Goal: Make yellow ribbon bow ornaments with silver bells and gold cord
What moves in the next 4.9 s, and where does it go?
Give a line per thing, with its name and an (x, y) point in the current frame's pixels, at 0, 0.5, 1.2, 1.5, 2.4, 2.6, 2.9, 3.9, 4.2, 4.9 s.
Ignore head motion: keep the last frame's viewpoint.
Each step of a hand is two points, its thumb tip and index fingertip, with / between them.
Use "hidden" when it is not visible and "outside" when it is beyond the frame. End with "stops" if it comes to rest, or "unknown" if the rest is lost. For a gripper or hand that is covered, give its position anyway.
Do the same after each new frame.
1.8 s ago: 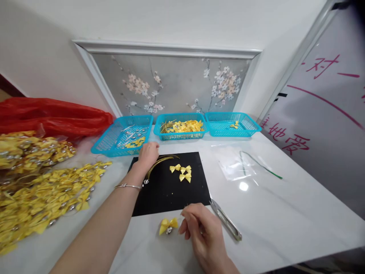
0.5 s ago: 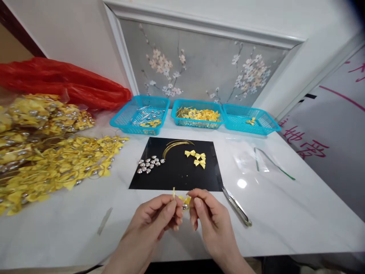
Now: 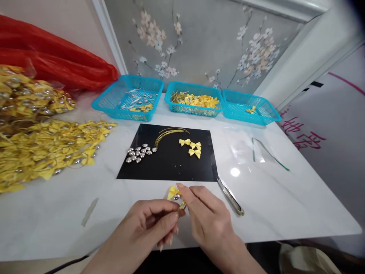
yellow ribbon bow with silver bell: (175, 193) (175, 193) (175, 193) (175, 193) (175, 193) (175, 193) (175, 193) (178, 205) (180, 212) (181, 205)
piece of gold cord: (182, 206) (180, 207) (183, 214) (182, 218) (186, 221) (186, 215) (184, 211) (172, 219) (163, 230) (173, 239)
left hand: (184, 212)/(180, 233) (184, 211)/(180, 231) (179, 212)/(179, 227) (182, 214)/(178, 226) (182, 210)/(186, 206) (180, 208)/(187, 211) (179, 202)/(185, 212) (170, 208)/(174, 224) (175, 208)/(176, 230) (171, 214)/(176, 227)
right hand: (192, 201)/(175, 182) (187, 202)/(171, 186) (188, 213)/(175, 194) (185, 210)/(174, 211) (193, 204)/(183, 214) (193, 204)/(183, 213) (193, 202)/(182, 212) (189, 194)/(181, 203) (178, 196)/(175, 208) (191, 204)/(188, 215)

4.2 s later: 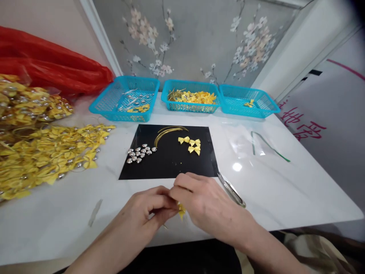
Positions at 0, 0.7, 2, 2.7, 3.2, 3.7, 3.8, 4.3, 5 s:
yellow ribbon bow with silver bell: (181, 209) (180, 201) (176, 205) (175, 202) (175, 202) (174, 194) (173, 194) (175, 193) (174, 197)
piece of gold cord: (166, 226) (175, 234) (175, 225) (175, 224) (172, 223) (170, 205) (170, 202) (170, 214) (172, 213)
sewing needle with yellow thread: hidden hidden (195, 186) (198, 197) (201, 209) (190, 208) (188, 208) (179, 208) (181, 199)
left hand: (176, 205)/(178, 225) (172, 211)/(177, 222) (167, 211)/(173, 222) (169, 208)/(166, 211) (174, 205)/(170, 197) (173, 196)/(170, 193) (174, 200)/(166, 193) (174, 197)/(169, 195) (175, 201)/(167, 199)
right hand: (178, 193)/(176, 205) (191, 200)/(189, 211) (188, 206)/(180, 216) (188, 204)/(181, 219) (210, 183)/(188, 173) (115, 260)/outside (139, 251)/(118, 268) (194, 211)/(179, 214) (199, 210)/(180, 202)

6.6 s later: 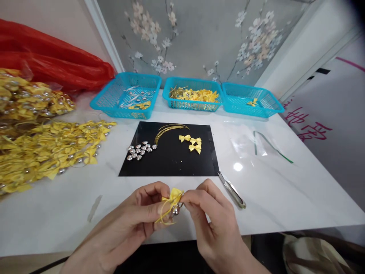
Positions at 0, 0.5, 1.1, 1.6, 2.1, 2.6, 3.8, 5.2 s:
yellow ribbon bow with silver bell: (174, 199) (173, 203) (173, 207) (174, 208) (173, 204) (170, 196) (159, 189) (163, 198)
piece of gold cord: (165, 217) (164, 219) (162, 224) (163, 227) (166, 220) (164, 220) (161, 207) (160, 221)
sewing needle with yellow thread: (180, 200) hidden hidden hidden hidden (180, 202) (161, 215) hidden
left hand: (175, 207)/(168, 200) (174, 207)/(168, 205) (175, 215)/(166, 211) (174, 217)/(166, 214) (176, 209)/(169, 209) (174, 200)/(166, 207) (157, 191)/(154, 189) (161, 198)/(157, 202)
right hand: (195, 203)/(176, 206) (200, 200)/(177, 203) (198, 201)/(175, 209) (193, 207)/(171, 211) (189, 204)/(177, 209) (191, 199)/(174, 209) (172, 217)/(164, 235) unknown

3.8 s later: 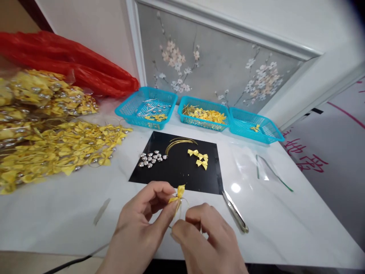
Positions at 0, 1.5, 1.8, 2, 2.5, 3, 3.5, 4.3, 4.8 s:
yellow ribbon bow with silver bell: (179, 196) (181, 205) (187, 214) (189, 217) (188, 217) (193, 215) (195, 207) (192, 201) (194, 199)
piece of gold cord: (180, 213) (178, 226) (183, 238) (185, 242) (191, 235) (191, 232) (190, 225) (190, 218) (191, 217)
sewing needle with yellow thread: (176, 221) hidden hidden (205, 193) hidden hidden hidden hidden hidden
left hand: (177, 197)/(174, 195) (180, 204)/(175, 208) (185, 212)/(186, 210) (186, 216)/(189, 212) unknown

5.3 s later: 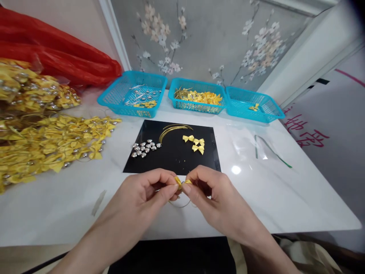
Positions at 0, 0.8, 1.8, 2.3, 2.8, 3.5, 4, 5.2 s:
piece of gold cord: (180, 201) (178, 196) (179, 192) (180, 193) (178, 194) (177, 197) (179, 194) (174, 206)
sewing needle with yellow thread: hidden (198, 190) (186, 186) (186, 189) (186, 186) (185, 187) hidden (184, 191)
left hand: (182, 183)/(182, 196) (179, 176)/(168, 168) (183, 174)/(173, 172) (184, 176)/(174, 176) (185, 181)/(172, 179) (184, 184)/(171, 184) (187, 187)/(176, 186) (185, 189)/(180, 187)
right hand: (184, 188)/(189, 197) (197, 179)/(189, 176) (197, 191)/(185, 193) (194, 192)/(184, 198) (197, 186)/(183, 190) (195, 185)/(184, 192) (193, 187)/(186, 198) (193, 187)/(189, 191)

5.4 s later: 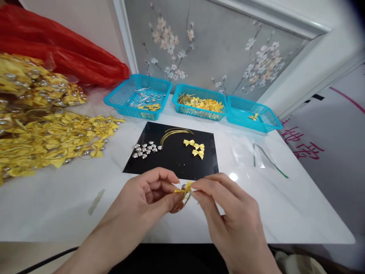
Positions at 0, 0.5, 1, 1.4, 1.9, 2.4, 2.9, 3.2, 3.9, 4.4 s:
yellow ribbon bow with silver bell: (184, 189) (185, 190) (181, 187) (184, 192) (183, 193) (184, 194) (184, 191) (187, 189) (183, 179) (181, 179)
piece of gold cord: (184, 202) (182, 205) (178, 203) (178, 211) (182, 208) (182, 206) (183, 204) (183, 206) (178, 195) (176, 196)
sewing needle with yellow thread: (192, 190) (194, 204) (200, 212) (202, 192) hidden hidden hidden hidden (201, 202) (201, 194)
left hand: (189, 196)/(181, 190) (188, 198)/(180, 189) (181, 193)/(184, 194) (184, 195)/(183, 199) (184, 193)/(189, 200) (182, 192)/(189, 201) (178, 194)/(186, 196) (176, 191)/(185, 203) (169, 184)/(181, 192) (174, 182)/(179, 181)
right hand: (197, 189)/(188, 194) (206, 199)/(191, 216) (229, 197)/(229, 199) (201, 195)/(195, 187) (200, 194)/(186, 195) (191, 193)/(187, 191) (194, 192)/(188, 196) (195, 193)/(189, 197) (216, 204)/(227, 177) (218, 193)/(213, 196)

